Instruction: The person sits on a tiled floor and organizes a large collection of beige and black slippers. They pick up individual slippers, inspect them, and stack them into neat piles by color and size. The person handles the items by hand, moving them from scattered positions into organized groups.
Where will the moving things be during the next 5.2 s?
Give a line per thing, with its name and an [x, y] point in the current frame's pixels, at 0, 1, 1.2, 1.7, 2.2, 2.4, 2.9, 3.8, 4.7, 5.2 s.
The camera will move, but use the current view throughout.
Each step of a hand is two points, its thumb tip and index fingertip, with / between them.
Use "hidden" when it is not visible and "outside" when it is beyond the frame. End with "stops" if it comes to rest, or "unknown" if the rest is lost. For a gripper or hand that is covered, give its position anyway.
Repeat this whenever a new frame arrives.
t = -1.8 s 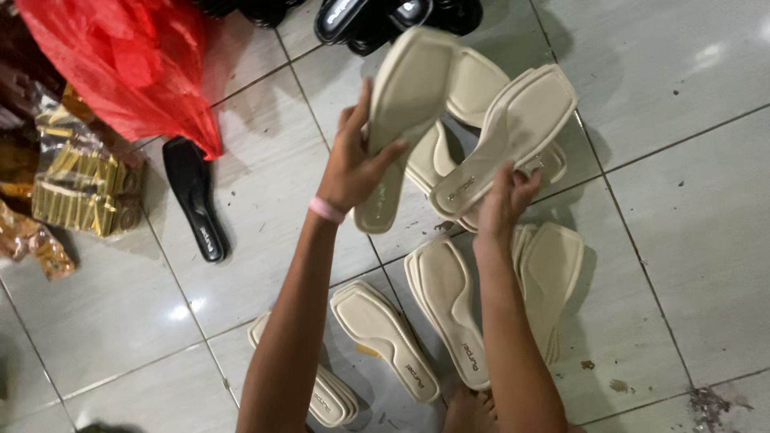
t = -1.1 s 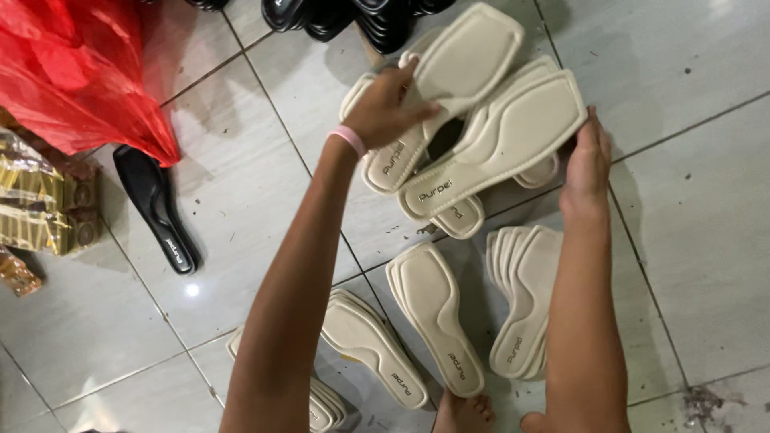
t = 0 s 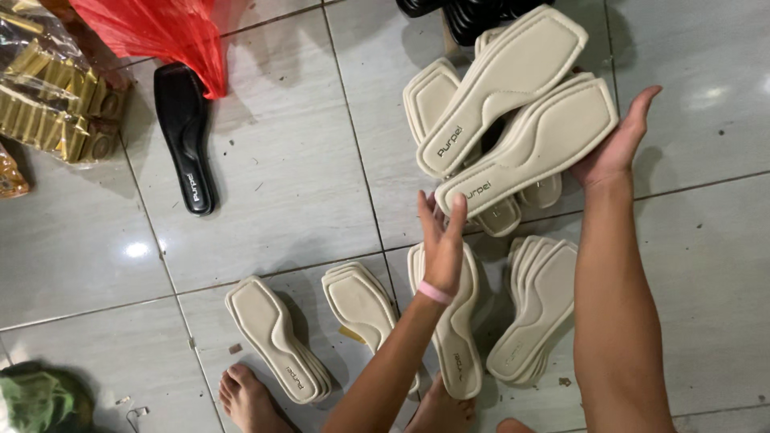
stack of beige insoles: [499, 90] [375, 97] [338, 68] [368, 6] stops
stack of beige insoles: [529, 147] [407, 149] [366, 120] [389, 72] stops
crossed pile of beige insoles: [481, 162] [369, 166] [334, 146] [342, 152] stops
stack of beige insoles: [452, 319] [452, 319] [452, 319] [452, 319] [472, 293] [493, 278] [520, 257] [385, 222] [341, 51] [332, 62]
stack of beige insoles: [534, 308] [534, 308] [534, 308] [534, 308] [566, 292] [550, 280] [596, 250] [535, 242] [408, 4] [376, 7]
stack of beige insoles: [277, 339] [277, 339] [277, 339] [277, 339] [277, 339] [277, 339] [277, 339] [277, 339] [277, 339] [336, 337]
stack of beige insoles: [367, 322] [367, 322] [367, 322] [367, 322] [367, 322] [367, 322] [367, 322] [367, 322] [367, 322] [421, 341]
left hand: [451, 199]/[420, 188] [302, 188]/[330, 159] [255, 152]/[283, 123] [237, 200]/[255, 178] [496, 325]/[435, 290] [513, 316]/[460, 278] [502, 271]/[504, 237] [408, 223]/[335, 200] [341, 56]/[273, 60] [347, 326]/[296, 340]
right hand: [662, 95]/[586, 83] [512, 90]/[453, 81] [470, 64]/[415, 56] [479, 145]/[458, 129] [540, 309]/[585, 304] [526, 307]/[566, 291] [575, 281]/[615, 269] [540, 241]/[554, 212] [428, 29]/outside [431, 338]/[433, 273]

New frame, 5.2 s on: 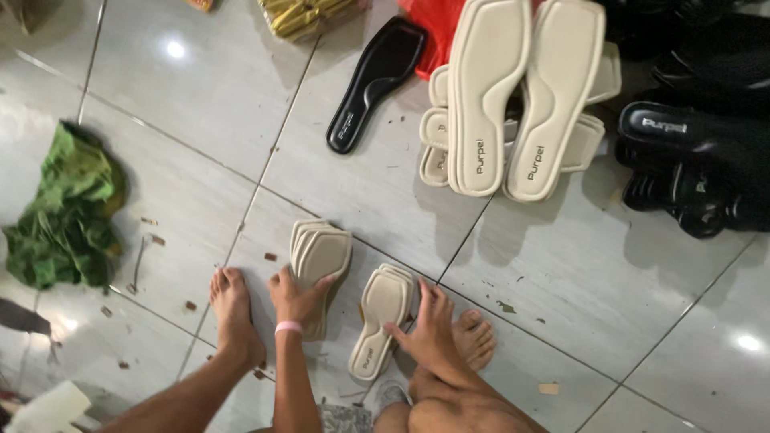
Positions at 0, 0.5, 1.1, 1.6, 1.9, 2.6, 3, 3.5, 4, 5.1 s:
stack of beige insoles: [316, 274] [325, 257] [350, 247] [684, 415] outside [435, 259] [437, 254] [489, 136] [485, 133] [473, 172]
stack of beige insoles: [381, 320] [378, 308] [475, 257] [531, 279] [557, 293] [574, 279] [580, 271] [582, 296] [497, 234] [476, 260]
left hand: [329, 272]/[281, 255] [331, 272]/[292, 256] [359, 251]/[343, 224] outside/[622, 352] outside/[683, 377] [440, 263]/[448, 244] [441, 263]/[445, 250] [500, 195]/[504, 100] [524, 192]/[519, 178] [502, 254]/[570, 186]
right hand: [386, 322]/[421, 281] [377, 302]/[402, 265] [488, 274]/[490, 246] [509, 284]/[540, 265] [538, 293]/[579, 281] [567, 297]/[609, 296] [567, 297]/[605, 290] [591, 325]/[576, 299] [510, 285]/[522, 264] [488, 309]/[529, 317]

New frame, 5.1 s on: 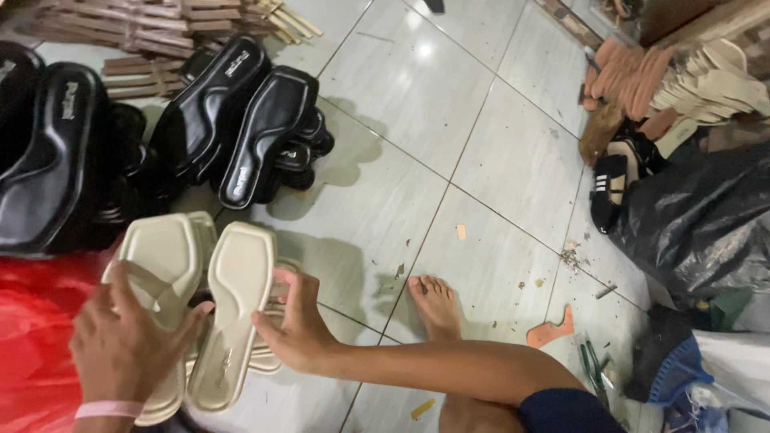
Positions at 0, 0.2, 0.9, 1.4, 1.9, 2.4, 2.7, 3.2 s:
stack of beige insoles: [156, 307] [157, 292] [160, 286] stops
stack of beige insoles: [232, 313] [223, 306] [232, 255] stops
single black insole: outside outside [169, 402] [265, 366] [375, 224] [350, 240] [333, 216] [332, 218]
stack of black insoles: [267, 135] [267, 135] [267, 135] [267, 135] [263, 86] [420, 78] [404, 141] [401, 165]
left hand: [196, 311]/[109, 264] [181, 309]/[77, 271] outside [271, 429]/[216, 411] [402, 273]/[408, 249] [378, 279]/[382, 255] [361, 256]/[370, 229] [362, 248]/[374, 222]
right hand: [256, 320]/[279, 272] [250, 333]/[266, 286] [301, 301]/[303, 277] [404, 150]/[408, 135] [285, 48]/[299, 49] [467, 28]/[451, 23] [414, 161]/[415, 134] [429, 201]/[433, 143]

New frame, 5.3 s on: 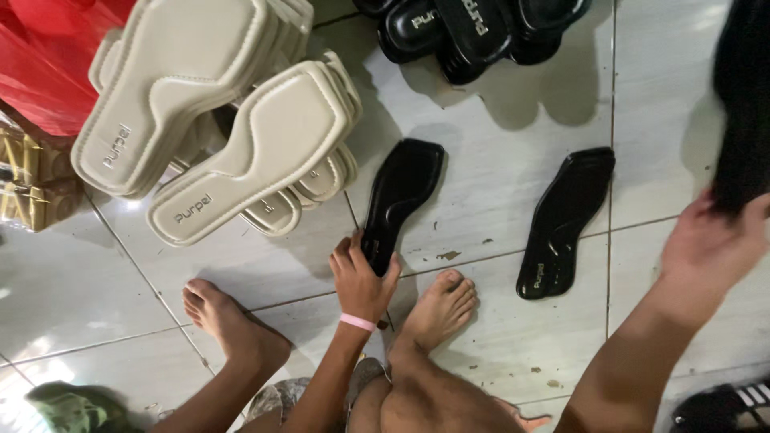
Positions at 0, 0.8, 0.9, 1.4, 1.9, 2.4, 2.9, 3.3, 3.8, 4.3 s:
single black insole: [399, 202] [373, 216] [387, 217] [385, 218] [406, 213] [417, 214] [426, 220] [423, 217] [406, 223] [414, 211]
stack of black insoles: [740, 102] [700, 214] stops
stack of black insoles: [551, 14] [506, 55] [510, 67] [492, 116] [643, 115] [698, 99] stops
stack of black insoles: [472, 24] [472, 24] [472, 24] [472, 24] [472, 24] [472, 24] [485, 112] [616, 109] [619, 169] [619, 169]
stack of black insoles: hidden hidden hidden hidden [390, 87] [390, 87] [390, 87] [390, 87] [390, 87] [572, 146]
left hand: [393, 256]/[358, 229] [387, 273]/[378, 248] [386, 275]/[378, 239] [388, 273]/[379, 238] [405, 278]/[379, 227] [410, 275]/[378, 225] [408, 279]/[378, 231] [403, 272]/[377, 230] [406, 275]/[376, 234] [404, 268]/[378, 228]
right hand: [748, 211]/[735, 193] outside/[516, 5] [525, 3]/[526, 4] [526, 159]/[550, 170] [606, 174]/[624, 160] [551, 120]/[609, 89] [518, 90]/[509, 78] [590, 148]/[598, 137] [429, 61]/[409, 62] [499, 206]/[467, 197]

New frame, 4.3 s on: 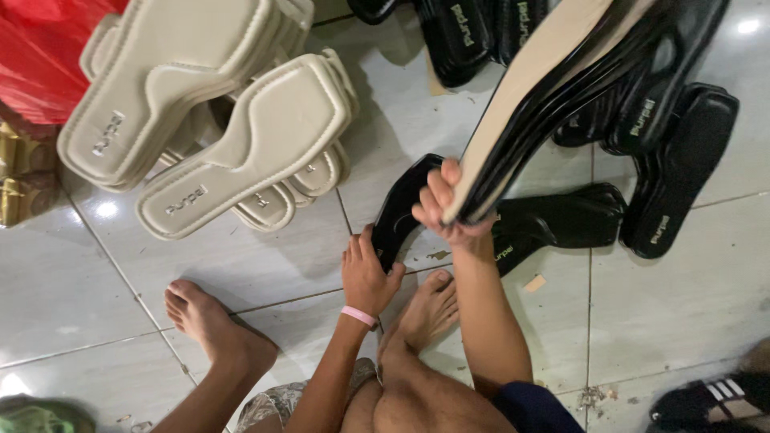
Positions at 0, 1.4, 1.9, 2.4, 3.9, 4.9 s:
stack of black insoles: [586, 114] [586, 114] [586, 114] [586, 114] [546, 116] outside
stack of black insoles: [547, 102] [519, 51] [454, 42] [437, 55] stops
right hand: [485, 188]/[455, 181] [469, 96]/[476, 72] [423, 40]/[469, 11] [540, 76]/[615, 51] [481, 132]/[488, 115] outside/[518, 4]

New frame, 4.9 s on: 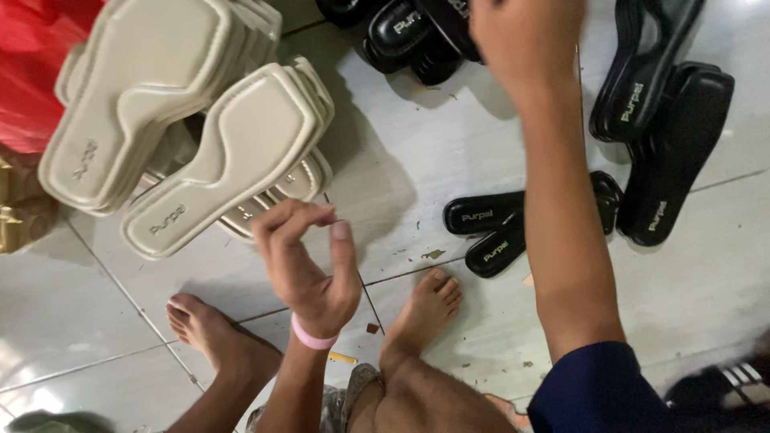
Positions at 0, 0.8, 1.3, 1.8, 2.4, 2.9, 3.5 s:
stack of black insoles: [515, 238] [515, 238] [515, 238] [515, 238] [579, 241] [526, 236] [527, 218]
stack of black insoles: [674, 154] [674, 154] [674, 154] [674, 154] [676, 173] [715, 205] [729, 228]
stack of black insoles: [644, 66] [653, 90] [572, 30] hidden hidden hidden hidden
stack of black insoles: [455, 22] [511, 78] stops
thin bunch of black insoles: [527, 209] [527, 209] [531, 225] [552, 263] [592, 239] [544, 235] [541, 215]
left hand: [337, 221]/[323, 206] [457, 245]/[465, 230] [461, 229]/[462, 211] [491, 264]/[480, 213] [527, 260]/[535, 222] [477, 255]/[466, 217] [452, 233]/[460, 214]
right hand: outside [675, 65]/[726, 30] [612, 27]/outside [689, 80]/[738, 45] [639, 187]/[679, 148] [635, 215]/[710, 201] [660, 242]/[720, 253]

